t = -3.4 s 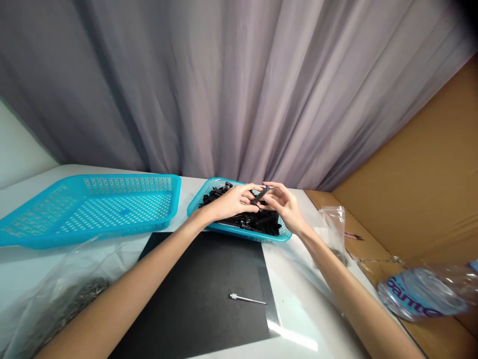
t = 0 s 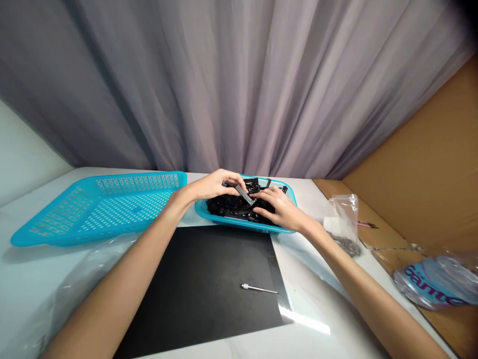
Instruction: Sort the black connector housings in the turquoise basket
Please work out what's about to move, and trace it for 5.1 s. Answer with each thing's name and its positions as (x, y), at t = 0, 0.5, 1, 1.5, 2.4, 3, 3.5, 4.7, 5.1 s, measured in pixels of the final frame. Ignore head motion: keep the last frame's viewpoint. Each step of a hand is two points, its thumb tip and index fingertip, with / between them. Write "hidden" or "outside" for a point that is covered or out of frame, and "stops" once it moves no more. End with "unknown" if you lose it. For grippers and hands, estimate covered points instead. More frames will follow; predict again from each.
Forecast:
black connector housing: hidden hidden hidden hidden hidden hidden (242, 168) (252, 182) (252, 185)
left hand: (242, 193)/(247, 191) (248, 193)/(251, 191) (238, 202)/(239, 201) (237, 199)/(234, 200) (239, 206)/(243, 200) (241, 200)/(243, 199) (249, 175)/(243, 173) (255, 186)/(258, 171) (253, 174)/(256, 173)
right hand: (255, 208)/(250, 196) (256, 208)/(253, 202) (273, 191)/(266, 180) (241, 206)/(244, 204) (253, 208)/(250, 205) (252, 207)/(251, 207) (251, 200)/(251, 202) (267, 180)/(262, 175) (266, 180)/(260, 175)

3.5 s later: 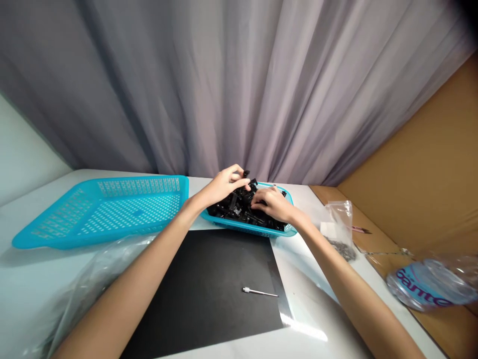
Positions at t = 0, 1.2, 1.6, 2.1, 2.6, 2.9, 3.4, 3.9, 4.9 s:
black connector housing: (245, 175) (254, 188) (254, 190) (254, 191) (255, 189) (253, 187) (238, 186) (234, 192) hidden
black connector housing: hidden (263, 193) (262, 194) (262, 194) (262, 191) (260, 190) (244, 190) (241, 199) hidden
left hand: (252, 181)/(245, 179) (257, 192)/(260, 178) (255, 180)/(258, 179) (258, 184)/(259, 181) (258, 206)/(262, 179) (260, 206)/(261, 179) (244, 205)/(247, 180) (237, 213)/(246, 189) (245, 198)/(249, 190)
right hand: (252, 205)/(252, 207) (269, 186)/(264, 181) (268, 186)/(262, 181) (267, 186)/(261, 182) (268, 184)/(262, 180) (267, 184)/(261, 179) (252, 207)/(244, 210) (239, 214)/(243, 215) (266, 190)/(262, 190)

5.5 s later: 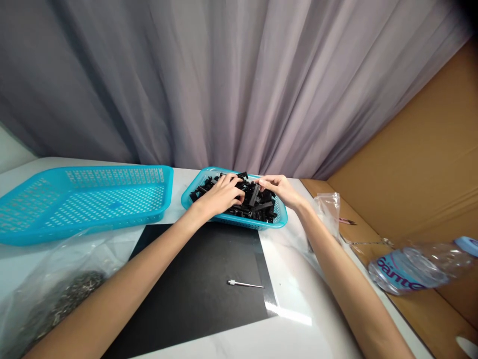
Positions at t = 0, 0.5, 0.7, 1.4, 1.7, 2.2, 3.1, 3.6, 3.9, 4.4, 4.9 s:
black connector housing: hidden hidden hidden (237, 194) (222, 180) hidden hidden hidden hidden hidden hidden
left hand: (240, 201)/(242, 201) (241, 202)/(240, 198) (242, 198)/(240, 196) (234, 196)/(234, 194) (225, 185)/(222, 176) (209, 187)/(199, 187) (220, 183)/(210, 177) (194, 190)/(216, 174) (181, 226)/(192, 236) (182, 227)/(191, 221) (194, 172)/(191, 178)
right hand: (259, 182)/(255, 185) (263, 180)/(260, 186) (264, 177)/(260, 183) (260, 180)/(257, 184) (255, 182)/(252, 184) (254, 190)/(251, 188) (291, 189)/(285, 190) (289, 204)/(286, 191) (291, 215)/(282, 206) (296, 219)/(290, 219) (301, 192)/(296, 200)

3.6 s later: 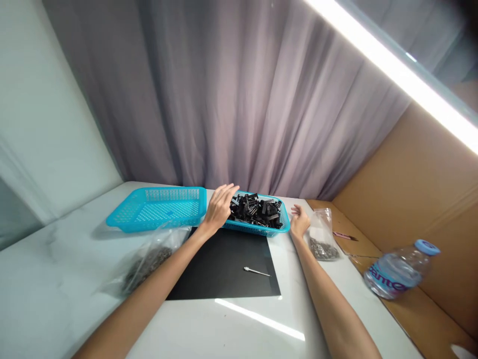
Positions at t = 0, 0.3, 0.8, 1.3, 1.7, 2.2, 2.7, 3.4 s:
left hand: (225, 200)/(239, 190) (216, 224)/(222, 232) (216, 225)/(221, 223) (228, 188)/(225, 192) (181, 152)/(183, 152) (218, 180)/(227, 183) (212, 180)/(209, 184) (212, 191)/(215, 187)
right hand: (295, 216)/(293, 206) (297, 225)/(289, 218) (299, 227)/(295, 228) (300, 205)/(298, 211) (304, 208)/(306, 214) (286, 208)/(274, 208) (272, 210)/(278, 206) (260, 207)/(260, 208)

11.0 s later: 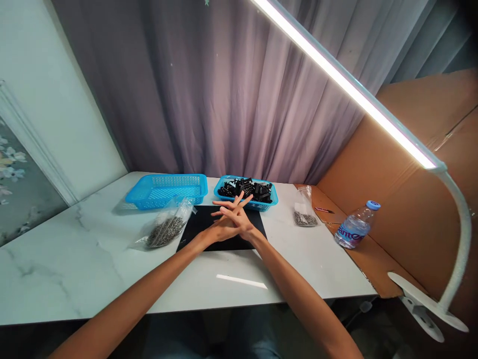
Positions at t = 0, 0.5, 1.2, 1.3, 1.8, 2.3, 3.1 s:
right hand: (219, 209)/(213, 200) (216, 224)/(214, 216) (214, 225)/(211, 215) (215, 225)/(212, 215) (216, 224)/(212, 214) (217, 224)/(212, 214) (208, 223)/(210, 209)

